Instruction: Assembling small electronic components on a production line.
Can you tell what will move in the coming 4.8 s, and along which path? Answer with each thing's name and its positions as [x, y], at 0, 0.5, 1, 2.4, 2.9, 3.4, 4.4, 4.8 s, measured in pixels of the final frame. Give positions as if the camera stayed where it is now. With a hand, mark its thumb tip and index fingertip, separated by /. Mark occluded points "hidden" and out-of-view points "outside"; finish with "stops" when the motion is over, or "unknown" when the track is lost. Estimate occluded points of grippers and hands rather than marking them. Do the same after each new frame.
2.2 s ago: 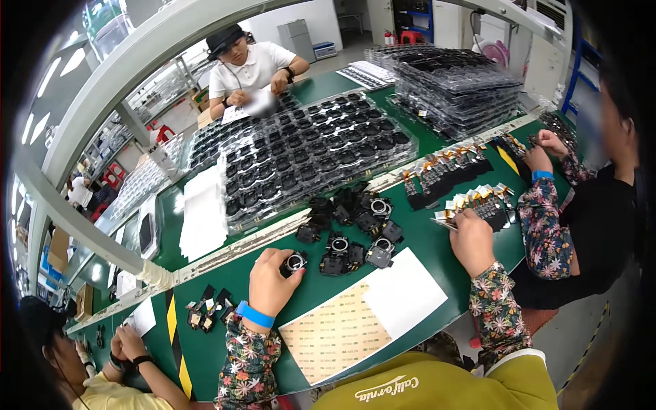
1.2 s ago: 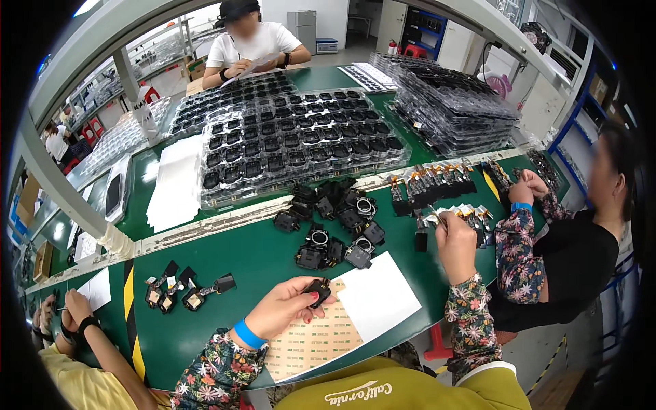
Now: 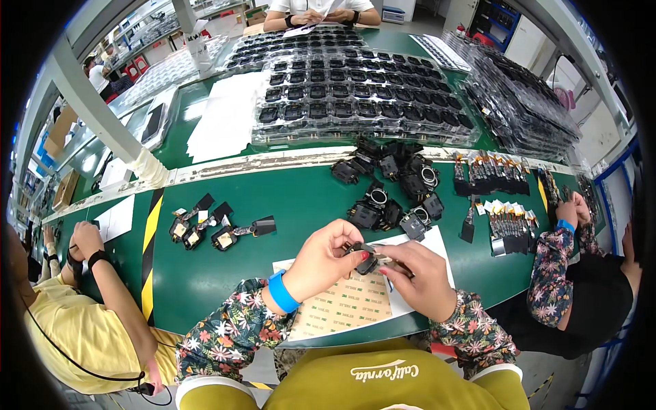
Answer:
black plastic watch housing: [363, 258] [365, 254] [364, 256] [357, 260] [360, 271] [361, 271] [363, 250] [367, 249]
metal tweezers: [391, 265] [367, 281] [365, 284] [454, 250] [427, 248] [425, 247] [430, 240] [425, 256]
flex cable with small battery: [383, 258] hidden hidden [382, 263] [386, 293] [386, 292] [390, 267] [394, 263]
left hand: [359, 254]/[366, 235] [357, 258]/[369, 248] [353, 261]/[365, 249] [352, 262]/[355, 255] [355, 275]/[359, 269] [357, 276]/[359, 269] [360, 257]/[360, 251] [361, 254]/[364, 247]
right hand: [384, 268]/[382, 247] [389, 281]/[371, 260] [390, 284]/[371, 260] [424, 260]/[420, 240] [417, 249]/[412, 242] [416, 246]/[409, 238] [430, 236]/[420, 228] [415, 255]/[410, 242]

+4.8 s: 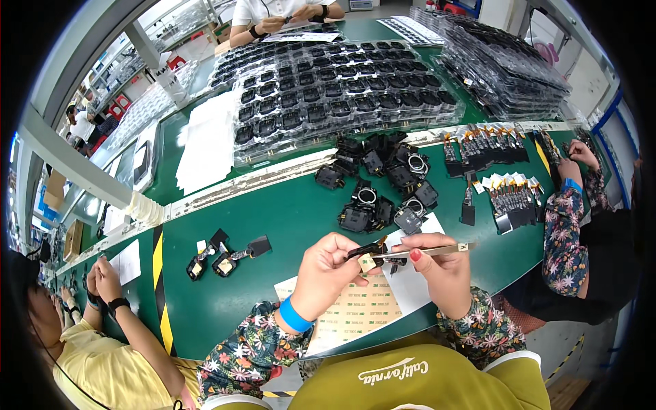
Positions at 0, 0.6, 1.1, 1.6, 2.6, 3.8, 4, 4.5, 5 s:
metal tweezers: [422, 251] [394, 277] [390, 276] [382, 279] [369, 284] [416, 243] [420, 258] [383, 321] [385, 307]
3M adhesive sticker sheet: [369, 294] [369, 294] [369, 294] [369, 294] [369, 294] [380, 282] [379, 286] [312, 300] [301, 325]
black housing with attached flex cable: [231, 261] [231, 261] [231, 261] [231, 261] [244, 267] [177, 253] stops
black housing with attached flex cable: [200, 262] [200, 262] [200, 262] [200, 262] [201, 253] [162, 263] stops
left hand: [358, 258]/[360, 251] [361, 258]/[360, 252] [361, 256]/[361, 252] [365, 264]/[370, 250] [233, 268]/[223, 246] [339, 280]/[342, 249] [333, 285]/[339, 260] [293, 280]/[268, 263] [326, 337]/[334, 292]
right hand: [412, 253]/[405, 240] [396, 284]/[388, 273] [392, 268]/[386, 257] [378, 261]/[382, 249] [380, 280]/[371, 269] [426, 244]/[414, 231] [433, 252]/[419, 242] [395, 305]/[374, 299] [394, 294]/[379, 286]

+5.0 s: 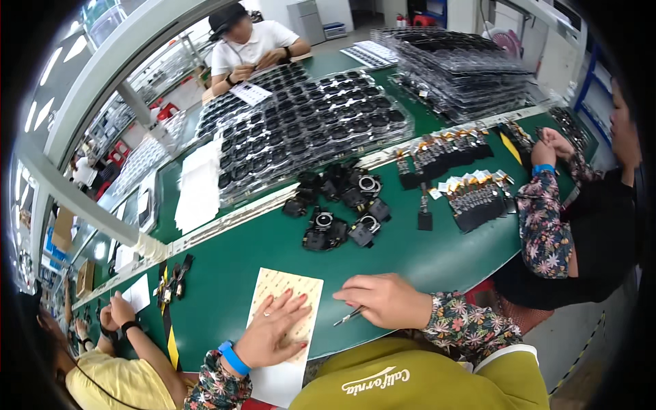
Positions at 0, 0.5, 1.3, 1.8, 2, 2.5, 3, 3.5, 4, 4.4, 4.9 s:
metal tweezers: [351, 315] [424, 208] [359, 178] [335, 184] [378, 161] [420, 197] [422, 183] [353, 225] [340, 276] [337, 290] [334, 293]
3M adhesive sticker sheet: [283, 336] [333, 323] [318, 317] stops
black plastic watch housing: hidden hidden hidden hidden hidden hidden hidden [304, 246] [310, 262] [307, 261] [316, 263]
flex cable with small battery: [424, 208] [424, 208] [424, 208] [424, 208] [423, 205] [418, 196] [414, 187] [333, 224] [320, 255] [324, 256] [337, 262]
pile of black watch housings: [338, 203] [338, 203] [335, 204] [323, 210] [320, 210] [317, 215] stops
left hand: [305, 346]/[308, 305] [361, 338]/[380, 316] [348, 250]/[349, 214] [322, 257]/[319, 229] [323, 240]/[330, 220] [324, 236]/[332, 215] [314, 229]/[315, 209] [303, 247]/[303, 225] [308, 264]/[307, 245] [309, 264]/[313, 245] [310, 269]/[319, 256]
right hand: [359, 302]/[342, 296] [423, 211]/[436, 208] [364, 180]/[363, 163] [345, 188]/[340, 174] [379, 168]/[379, 161] [424, 203]/[437, 200] [418, 189]/[424, 192] [344, 230]/[339, 214] [335, 265]/[314, 252] [339, 277]/[314, 261] [347, 280]/[319, 263]

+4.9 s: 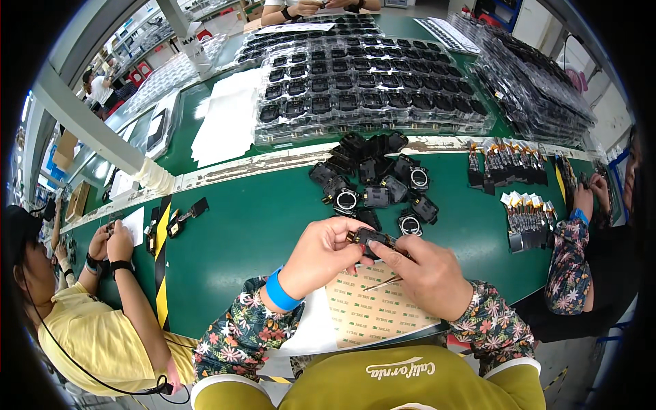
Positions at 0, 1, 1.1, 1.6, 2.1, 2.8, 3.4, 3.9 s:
metal tweezers: [383, 283] [441, 256] [482, 228] [451, 230] [459, 221] [453, 215] [452, 217] [466, 219]
black plastic watch housing: [370, 243] [368, 247] [368, 253] [388, 281] [395, 281] [394, 279] [406, 276] [406, 279]
flex cable with small battery: [393, 246] [397, 253] [399, 263] [415, 310] stops
left hand: [361, 248]/[375, 234] [364, 247]/[368, 241] [366, 253]/[370, 248] [385, 283]/[392, 280] [392, 282]/[398, 277] [392, 280]/[398, 274] [402, 280]/[404, 272] [402, 282]/[409, 275]
right hand: [398, 270]/[377, 245] [426, 251]/[414, 233] [452, 234]/[437, 221] [448, 227]/[436, 239] [449, 220]/[446, 223] [444, 216]/[442, 219] [464, 200]/[449, 207] [477, 204]/[460, 212]

